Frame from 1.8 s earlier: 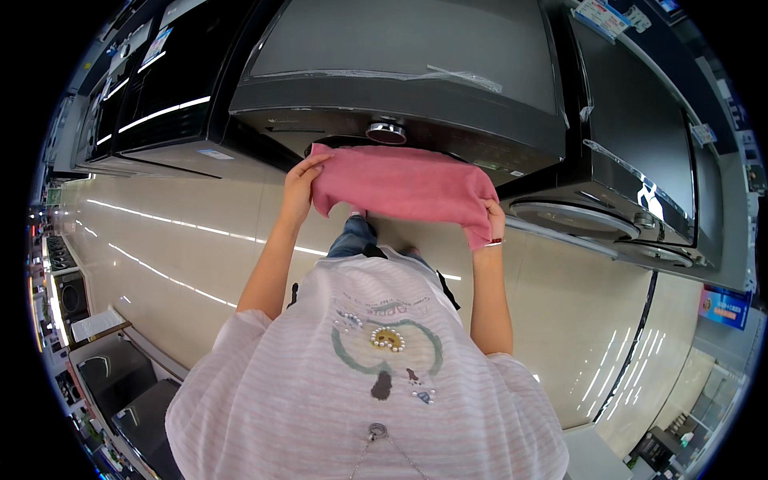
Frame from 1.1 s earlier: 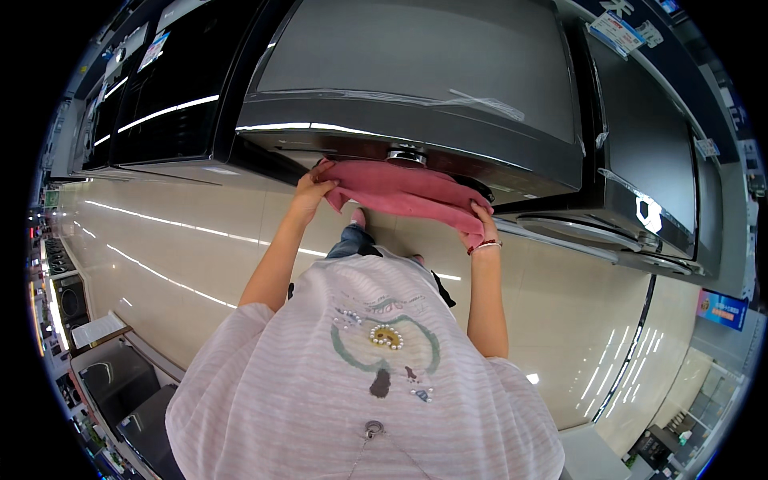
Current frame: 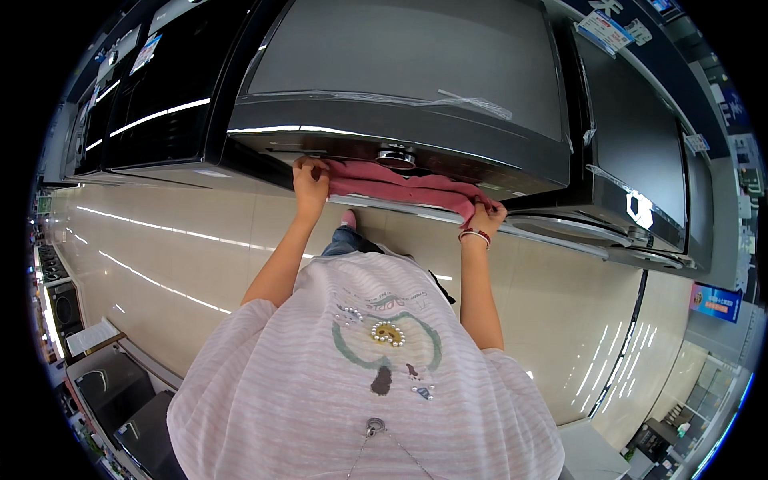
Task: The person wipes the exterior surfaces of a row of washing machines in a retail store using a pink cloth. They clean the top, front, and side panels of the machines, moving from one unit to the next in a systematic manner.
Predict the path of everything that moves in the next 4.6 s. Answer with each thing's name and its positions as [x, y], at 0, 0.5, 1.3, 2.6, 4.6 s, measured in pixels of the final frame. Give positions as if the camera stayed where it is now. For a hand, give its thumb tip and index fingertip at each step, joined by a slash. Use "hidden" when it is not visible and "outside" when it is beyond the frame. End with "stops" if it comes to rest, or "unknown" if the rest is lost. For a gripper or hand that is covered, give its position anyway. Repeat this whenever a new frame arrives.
pink cloth: [402, 188] [394, 189] [394, 188] [386, 180] [414, 184]
left hand: [321, 172]/[325, 167] [318, 177]/[328, 170] [324, 183]/[328, 164] [323, 170]/[321, 171] [377, 197]/[394, 174]
right hand: [478, 199]/[489, 199] [469, 204]/[459, 186] [461, 205]/[462, 186] [454, 187]/[457, 182] [448, 204]/[462, 186]

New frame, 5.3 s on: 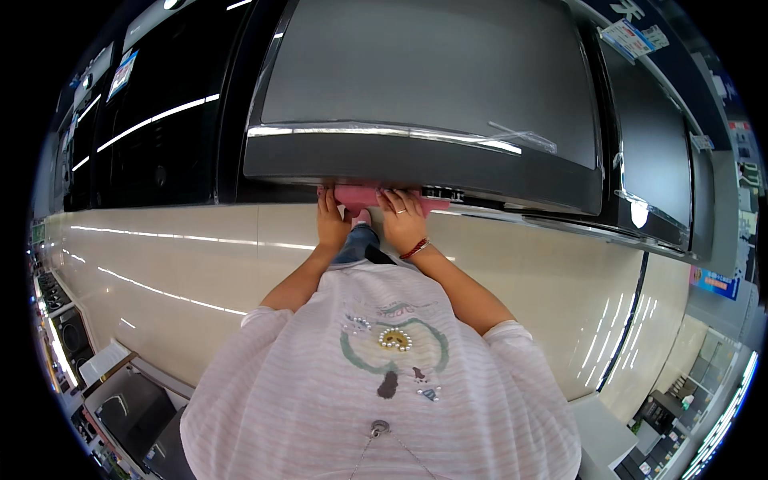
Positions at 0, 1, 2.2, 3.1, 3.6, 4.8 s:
pink cloth: [372, 196] [412, 198] [470, 202] [483, 219] [519, 213] [554, 187]
left hand: [348, 209]/[334, 186] [387, 204]/[359, 183] [467, 224]/[482, 202] [465, 209]/[470, 213] [525, 218]/[517, 203] [537, 215]/[540, 191]
right hand: [389, 212]/[382, 194] [445, 218]/[435, 201] [485, 209]/[487, 199] [498, 217]/[490, 215] [526, 210]/[524, 202] [547, 209]/[555, 190]

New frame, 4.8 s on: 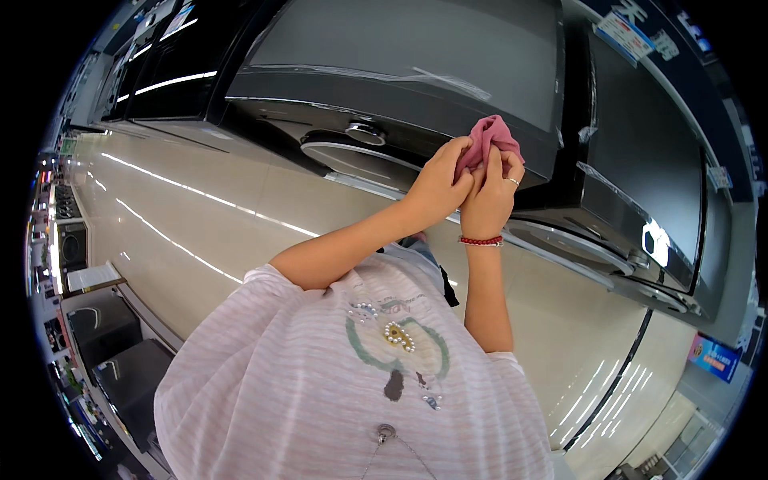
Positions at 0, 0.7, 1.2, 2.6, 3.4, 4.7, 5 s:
pink cloth: [487, 140] [295, 193] [284, 179] [295, 164] [302, 82] [195, 112] [206, 110]
left hand: [464, 169]/[470, 143] [261, 206]/[263, 210] [272, 202]/[279, 194] [284, 164]/[288, 160] [278, 107]/[280, 88] [188, 113]/[187, 102] [205, 100]/[205, 90]
right hand: [479, 166]/[490, 145] [327, 171]/[321, 166] [297, 153]/[307, 142] [315, 145]/[325, 141] [305, 105]/[314, 87] [208, 106]/[214, 105] [224, 77]/[228, 80]

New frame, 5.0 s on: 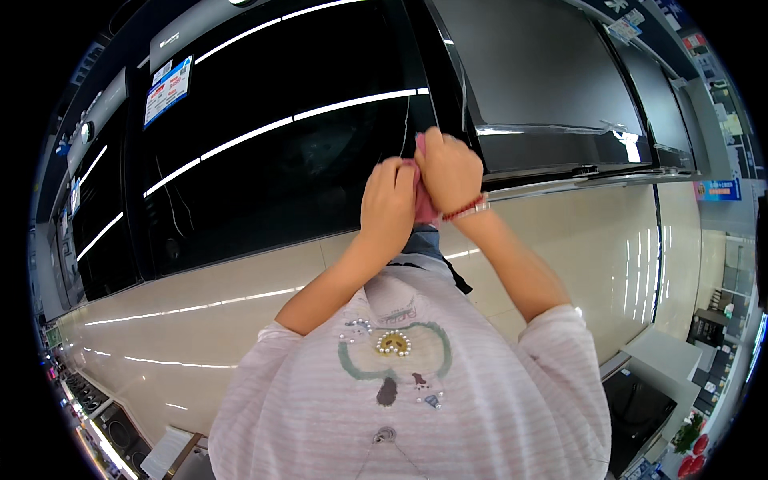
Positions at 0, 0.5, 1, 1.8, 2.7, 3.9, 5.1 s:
pink cloth: [422, 196] [421, 220] [423, 170] [380, 266] [392, 264] [417, 215] [415, 195]
left hand: [411, 182]/[412, 168] [416, 211]/[415, 199] [409, 143]/[410, 129] [374, 254]/[368, 247] [322, 288]/[320, 262] [416, 219]/[408, 200] [405, 228]/[417, 195]
right hand: [419, 144]/[433, 148] [420, 178]/[436, 182] [415, 115]/[421, 113] [394, 243]/[404, 241] [481, 222]/[470, 214] [450, 217]/[443, 198] [424, 230]/[425, 197]

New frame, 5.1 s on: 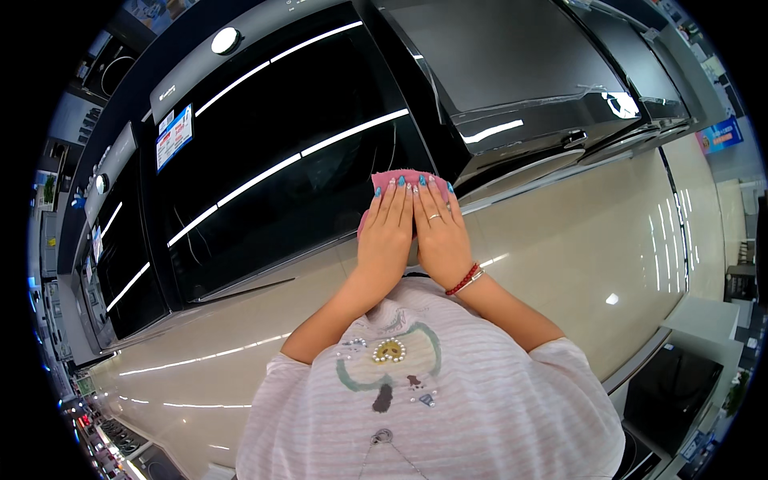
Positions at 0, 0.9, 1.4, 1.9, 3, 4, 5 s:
pink cloth: [408, 192] [400, 163] [403, 173] [399, 194] [406, 162] [360, 63] [349, 52]
left hand: [405, 225]/[409, 190] [408, 199]/[402, 156] [410, 206]/[401, 165] [396, 239]/[391, 194] [417, 204]/[419, 163] [365, 71]/[357, 44] [352, 56]/[343, 30]
right hand: [423, 223]/[418, 192] [412, 183]/[407, 153] [413, 193]/[408, 165] [399, 232]/[397, 193] [424, 193]/[420, 163] [367, 59]/[356, 42] [354, 50]/[347, 27]

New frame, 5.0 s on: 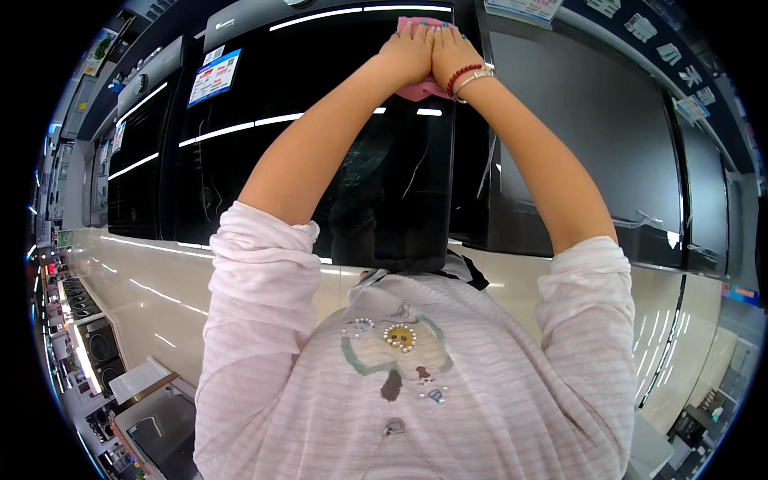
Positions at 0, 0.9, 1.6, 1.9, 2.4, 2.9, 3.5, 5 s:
pink cloth: [426, 58] [381, 235] [399, 107] [411, 42] [413, 26] [404, 89] [396, 189] [410, 20]
left hand: [428, 64]/[431, 30] [367, 260]/[379, 222] [388, 132]/[386, 77] [392, 60]/[400, 16] [402, 37]/[402, 2] [391, 105]/[393, 64] [373, 230]/[391, 173] [414, 40]/outside
right hand: [432, 59]/[437, 29] [381, 257]/[381, 224] [401, 109]/[397, 76] [412, 46]/[404, 18] [418, 29]/outside [405, 94]/[408, 64] [399, 208]/[397, 167] [415, 41]/outside

